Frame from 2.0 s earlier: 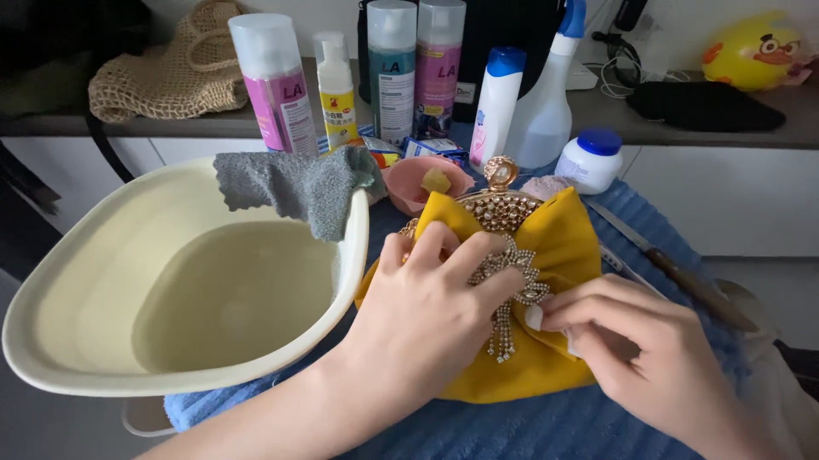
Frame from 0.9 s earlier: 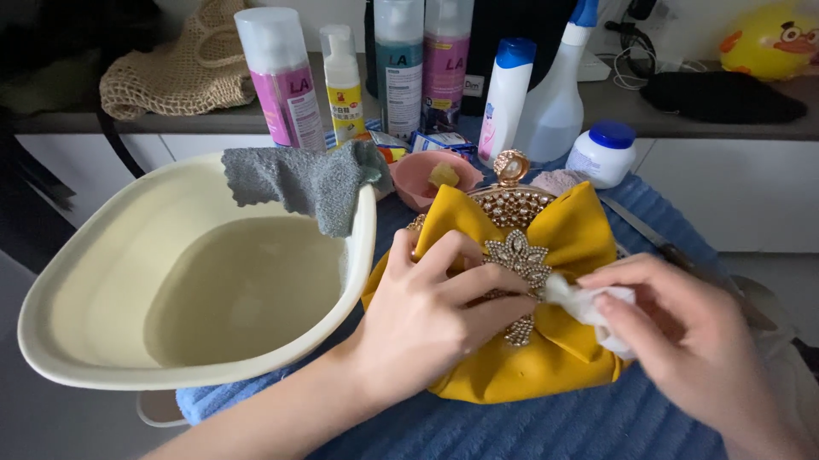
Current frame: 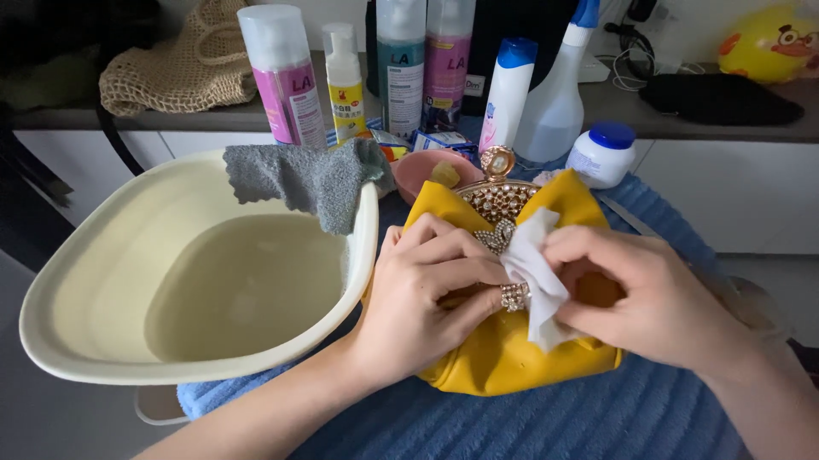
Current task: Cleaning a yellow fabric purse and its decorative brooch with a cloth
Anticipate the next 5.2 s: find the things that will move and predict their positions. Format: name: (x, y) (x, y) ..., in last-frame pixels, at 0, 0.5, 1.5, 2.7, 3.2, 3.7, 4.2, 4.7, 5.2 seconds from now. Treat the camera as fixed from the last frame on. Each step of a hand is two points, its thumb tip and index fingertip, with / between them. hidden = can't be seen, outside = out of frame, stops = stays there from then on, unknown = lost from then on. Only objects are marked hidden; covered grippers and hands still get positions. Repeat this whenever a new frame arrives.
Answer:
white cleaning wipe: (537, 279) (524, 289) (553, 307) (569, 326) (622, 312) (647, 272) (633, 288) (588, 305) (568, 334)
left hand: (509, 288)/(509, 284) (520, 293)/(520, 288) (530, 317)/(523, 273) (519, 299)/(519, 299) (519, 299)/(531, 289) (520, 297)/(533, 289) (521, 312)/(517, 309) (507, 313)/(516, 296) (505, 309)/(507, 305)
right hand: (541, 312)/(545, 282) (510, 301)/(517, 266) (548, 304)/(550, 315) (565, 338)/(560, 297) (624, 320)/(640, 273) (734, 291)/(686, 241) (668, 224)/(672, 244) (608, 288)/(599, 260) (568, 325)/(569, 305)

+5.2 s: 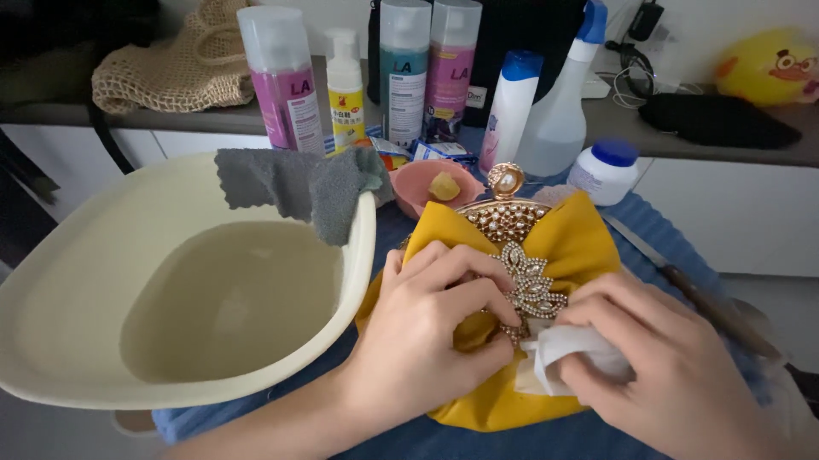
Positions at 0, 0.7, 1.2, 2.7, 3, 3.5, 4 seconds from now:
yellow purse with brooch: (518, 307) (520, 306) (516, 304) (508, 314) (510, 307) (490, 314) (497, 310)
white cleaning wipe: (569, 358) (569, 359) (560, 344) (545, 297) (582, 239) (478, 270) (507, 277)
left hand: (505, 332)/(507, 328) (514, 325)/(521, 314) (519, 332)/(518, 310) (461, 301)/(484, 258) (464, 307)/(487, 261) (445, 299)/(473, 253) (444, 288)/(473, 257)
right hand: (569, 349)/(571, 327) (571, 361)/(563, 334) (568, 339)/(546, 314) (552, 299)/(529, 254) (559, 251)/(577, 214) (480, 302)/(450, 267) (491, 283)/(478, 250)

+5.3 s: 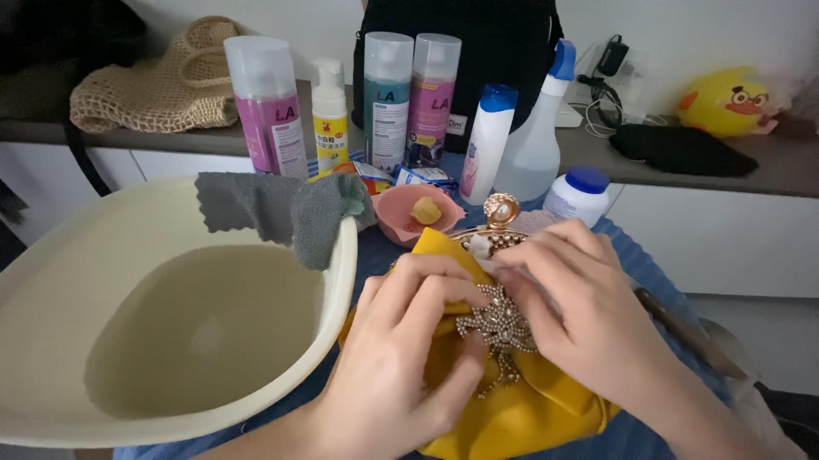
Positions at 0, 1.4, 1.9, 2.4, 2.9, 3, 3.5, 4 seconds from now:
yellow purse with brooch: (499, 342) (503, 334) (498, 335) (492, 341) (490, 342) (489, 344) (482, 343) (493, 347)
white cleaning wipe: (484, 256) (525, 291) (534, 315) (459, 293) (497, 320) (505, 319) (474, 323) (549, 334)
left hand: (474, 342)/(482, 305) (479, 320)/(462, 273) (479, 317)/(460, 272) (429, 289)/(449, 269) (423, 288)/(449, 271) (421, 287)/(447, 268) (419, 286)/(444, 268) (459, 305)/(440, 246)
right hand: (509, 284)/(499, 269) (543, 332)/(531, 314) (564, 353)/(547, 347) (516, 341)/(477, 304) (546, 344)/(510, 335) (559, 328)/(528, 328) (502, 357)/(475, 339) (563, 337)/(542, 329)

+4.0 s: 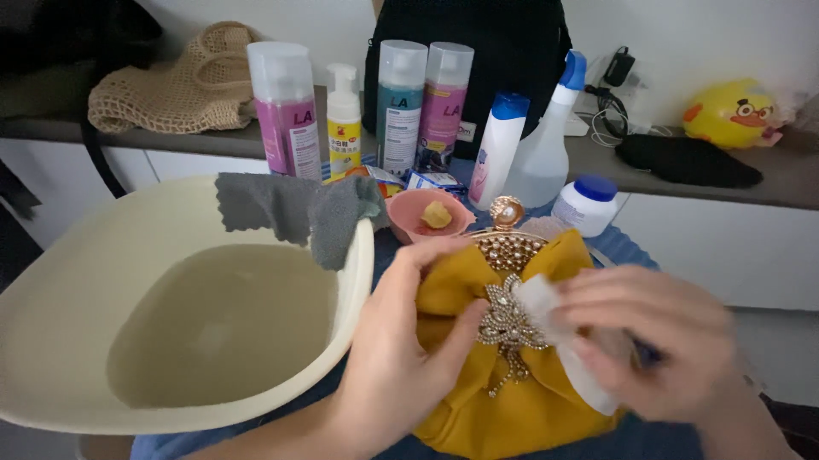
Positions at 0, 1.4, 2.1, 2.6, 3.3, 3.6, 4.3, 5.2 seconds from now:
yellow purse with brooch: (512, 342) (531, 396) (522, 449) outside outside outside outside (519, 438)
white cleaning wipe: (563, 332) outside outside (513, 337) (503, 406) (607, 303) (392, 386) hidden
left hand: (478, 302)/(461, 246) outside/(466, 309) (448, 409)/(460, 342) (379, 386)/(383, 383) outside outside outside outside
right hand: (577, 335)/(556, 328) outside outside (562, 304)/(522, 271) (541, 401)/(512, 382) (672, 245)/(608, 227) (461, 430)/(430, 428) (393, 406)/(405, 398)

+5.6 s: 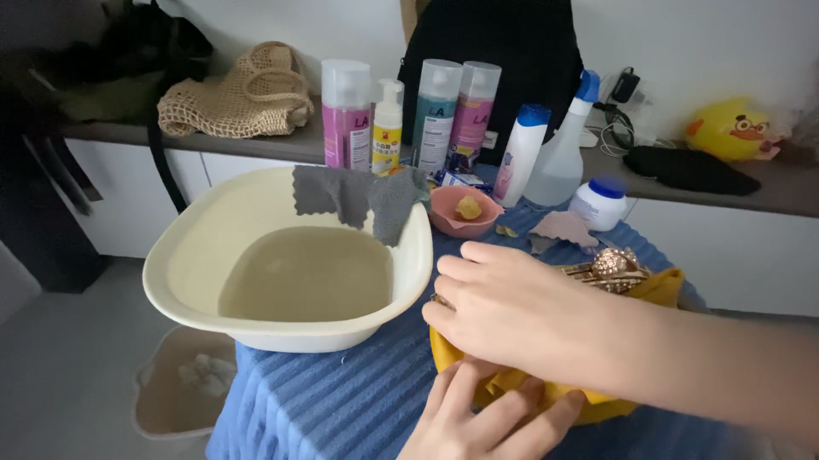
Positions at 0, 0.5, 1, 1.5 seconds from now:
yellow purse with brooch: (563, 339) (571, 362) (650, 351) (662, 320)
white cleaning wipe: hidden (492, 288) (644, 296) (659, 284)
left hand: (545, 413)/(580, 390) (509, 392)/(513, 357) (652, 329)/(623, 258) (619, 304)/(629, 245)
right hand: (460, 326)/(460, 319) (493, 289)/(507, 306) (619, 308)/(642, 275) (653, 295)/(629, 265)

